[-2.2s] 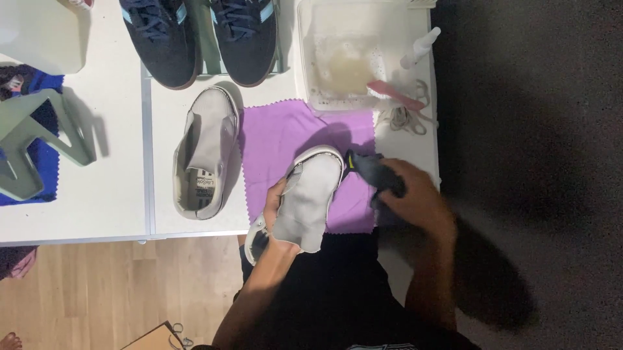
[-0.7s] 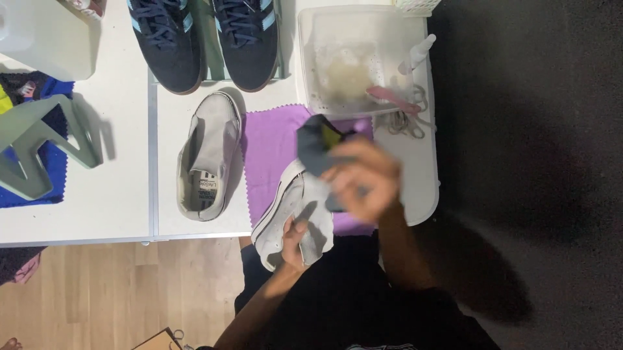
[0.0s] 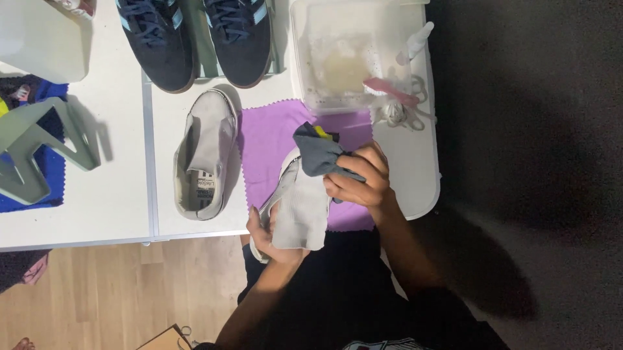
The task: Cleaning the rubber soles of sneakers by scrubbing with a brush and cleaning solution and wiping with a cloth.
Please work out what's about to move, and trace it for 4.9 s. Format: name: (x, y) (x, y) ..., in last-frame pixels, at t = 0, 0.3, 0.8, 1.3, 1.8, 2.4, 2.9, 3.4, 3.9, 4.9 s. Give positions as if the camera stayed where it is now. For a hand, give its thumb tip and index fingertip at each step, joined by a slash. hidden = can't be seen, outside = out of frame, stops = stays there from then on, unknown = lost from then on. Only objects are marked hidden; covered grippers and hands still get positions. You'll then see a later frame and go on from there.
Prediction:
light grey sneaker with white sole: (297, 204) (295, 196) (286, 193) (287, 187) (294, 190) (303, 180) (290, 161) (262, 156) (288, 170) (284, 169)
dark grey and yellow cloth: (319, 154) (336, 164) (308, 148) (357, 205) (362, 204) (386, 205) stops
pink scrub brush: (390, 91) (390, 91) (390, 91) (390, 91) (390, 91) (390, 91) (390, 91) (390, 91) (373, 86) (420, 2)
left hand: (254, 216)/(279, 207) (246, 202)/(276, 197) (234, 188)/(273, 169) (241, 182)/(269, 174) (330, 222)/(296, 194) (248, 171)/(252, 161) (245, 179)/(256, 152) (238, 163)/(252, 149) (258, 167)/(273, 153) (243, 152)/(269, 136)
right hand: (327, 179)/(331, 180) (363, 174)/(363, 192) (304, 172)/(301, 163) (374, 189)/(367, 199) (350, 163)/(343, 127) (359, 174)/(362, 164) (311, 210)/(332, 200) (345, 171)/(350, 167) (386, 73)/(388, 78) (442, 22)/(421, 20)

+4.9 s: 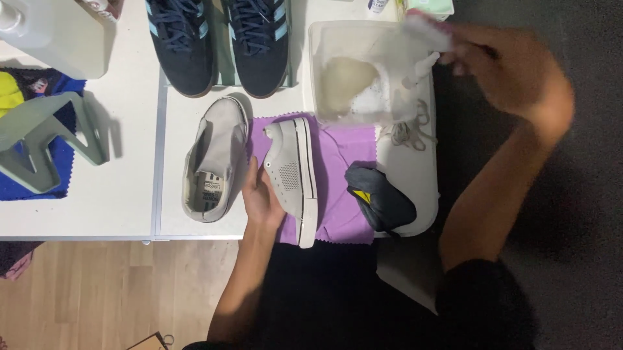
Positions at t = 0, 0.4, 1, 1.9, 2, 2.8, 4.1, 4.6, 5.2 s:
light grey sneaker with white sole: (293, 177) (291, 178) (299, 182) (308, 184) (309, 193) (303, 185) (295, 178) stops
pink scrub brush: (433, 32) (428, 65) (327, 158) (302, 201) (310, 183) (296, 176) (292, 168) (300, 172) (305, 213)
left hand: (256, 157)/(282, 143) (245, 144)/(275, 133) (285, 163)/(280, 135) (241, 166)/(289, 141) (244, 166)/(290, 142) (229, 161)/(278, 138) (252, 175)/(281, 151) (269, 169)/(290, 159) (270, 168)/(288, 157)
right hand: (454, 52)/(433, 48) (448, 78)/(436, 65) (335, 165)/(325, 143) (309, 198)/(307, 187) (314, 195)/(311, 179) (300, 202)/(296, 192) (303, 179)/(292, 162) (316, 190)/(304, 176) (318, 210)/(305, 200)

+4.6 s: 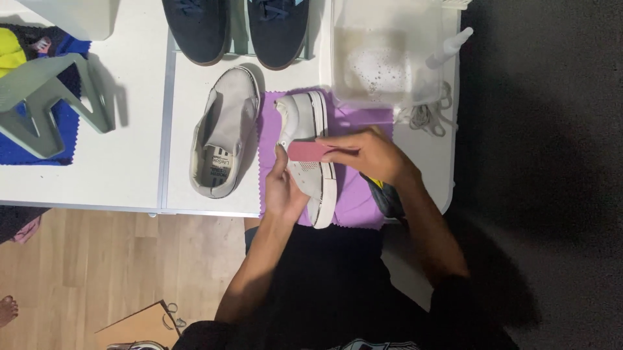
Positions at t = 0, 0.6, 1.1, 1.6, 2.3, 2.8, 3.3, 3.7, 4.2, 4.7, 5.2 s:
pink scrub brush: (314, 152) (317, 195) (320, 181) (309, 155) (382, 83) (399, 83) (314, 190) (332, 165) (333, 170) (337, 146) (323, 145)
left hand: (280, 146)/(302, 137) (280, 145)/(300, 135) (279, 147)/(295, 136) (282, 144)/(298, 136) (273, 139)/(297, 129) (276, 142)/(298, 134) (282, 148)/(302, 141) (283, 148)/(304, 142) (282, 149)/(304, 144) (286, 152)/(307, 146) (285, 155)/(305, 150)
right hand: (328, 172)/(317, 157) (329, 192)/(317, 181) (333, 182)/(322, 172) (323, 169)/(315, 156) (378, 75)/(412, 89) (408, 93)/(411, 90) (328, 183)/(321, 169) (341, 190)/(338, 180) (338, 191)/(328, 179) (357, 156)/(354, 142) (337, 163)/(331, 147)

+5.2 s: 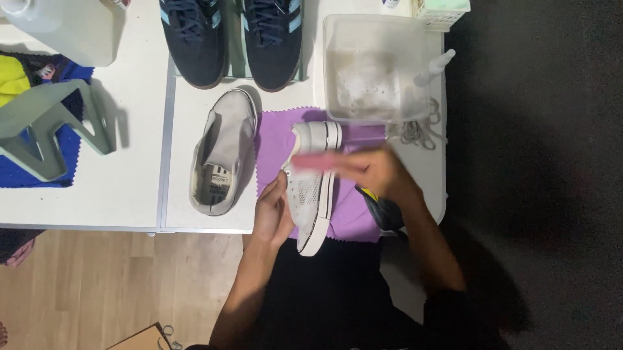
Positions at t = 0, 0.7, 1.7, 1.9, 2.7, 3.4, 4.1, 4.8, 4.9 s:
light grey sneaker with white sole: (312, 183) (305, 179) (315, 202) (316, 200) (312, 194) (296, 188) (302, 177) (305, 181) (308, 183)
dark grey and yellow cloth: (385, 210) (385, 210) (385, 210) (385, 210) (385, 210) (385, 210) (385, 210) (384, 199) (377, 199)
pink scrub brush: (319, 162) (312, 160) (322, 154) (324, 145) (328, 138) (313, 164) (401, 108) (415, 116) (415, 116)
left hand: (283, 172)/(302, 167) (258, 161)/(289, 151) (266, 167)/(309, 147) (266, 169)/(310, 145) (260, 158)/(307, 138) (249, 150)/(284, 143) (258, 149)/(287, 136) (268, 156)/(289, 138) (267, 162)/(289, 140)
right hand: (333, 179)/(327, 164) (323, 180)/(316, 166) (335, 169)/(320, 155) (336, 163)/(321, 157) (343, 165)/(328, 152) (322, 184)/(309, 176) (401, 101)/(407, 99) (388, 201)/(377, 174) (383, 193)/(368, 159)

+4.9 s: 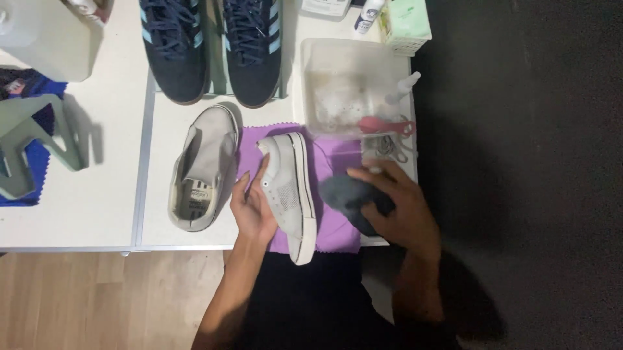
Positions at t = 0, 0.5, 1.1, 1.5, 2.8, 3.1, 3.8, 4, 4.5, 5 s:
light grey sneaker with white sole: (289, 194) (288, 196) (300, 203) (294, 201) (280, 197) (279, 185) (286, 183) (294, 185) (296, 196) (307, 176)
dark grey and yellow cloth: (356, 199) (281, 183) (268, 154) (294, 200) (323, 198) (292, 206) (281, 204) (321, 196) (369, 197) hidden
left hand: (248, 174)/(270, 153) (233, 183)/(260, 162) (245, 178)/(282, 153) (234, 175)/(270, 153) (224, 175)/(254, 150) (223, 177)/(254, 148) (235, 175)/(261, 151) (240, 170)/(271, 144) (231, 203)/(259, 163) (270, 191)/(289, 160)
right hand: (362, 201)/(346, 169) (264, 198)/(247, 180) (276, 142)/(274, 124) (292, 216)/(280, 199) (306, 166)/(297, 171) (275, 215)/(272, 204) (275, 206)/(273, 191) (280, 248)/(294, 242) (385, 149)/(355, 149) (354, 164)/(370, 143)

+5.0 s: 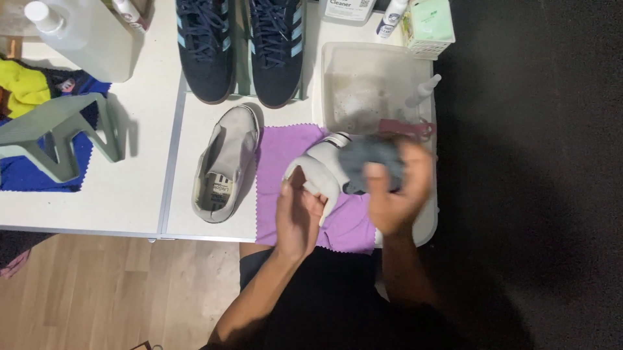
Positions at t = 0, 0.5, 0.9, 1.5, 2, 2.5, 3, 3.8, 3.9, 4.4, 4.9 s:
light grey sneaker with white sole: (321, 173) (316, 164) (291, 155) (314, 168) (314, 178) (309, 167) (310, 164) (304, 165) (305, 169) (308, 168) (312, 167)
dark grey and yellow cloth: hidden (340, 210) (387, 210) (394, 204) stops
pink scrub brush: (405, 128) (405, 128) (405, 128) (386, 124) (369, 113) (383, 111) (388, 117) (345, 194) (354, 187) (355, 171) (338, 170)
left hand: (285, 185)/(305, 157) (263, 177)/(289, 150) (289, 168)/(280, 146) (330, 174)/(330, 174) (335, 188)/(336, 196) (312, 167)/(329, 155) (307, 168)/(328, 154) (294, 180)/(313, 170) (294, 175)/(314, 165) (296, 173)/(319, 164) (292, 176)/(320, 165)
right hand: (365, 160)/(382, 141) (332, 232)/(326, 213) (372, 187)/(372, 183) (395, 119)/(399, 123) (384, 115)/(383, 119) (394, 117)/(407, 108) (397, 123)/(391, 118) (353, 201)/(361, 189) (359, 195)/(368, 187) (359, 196)/(357, 188) (343, 200)/(338, 191)

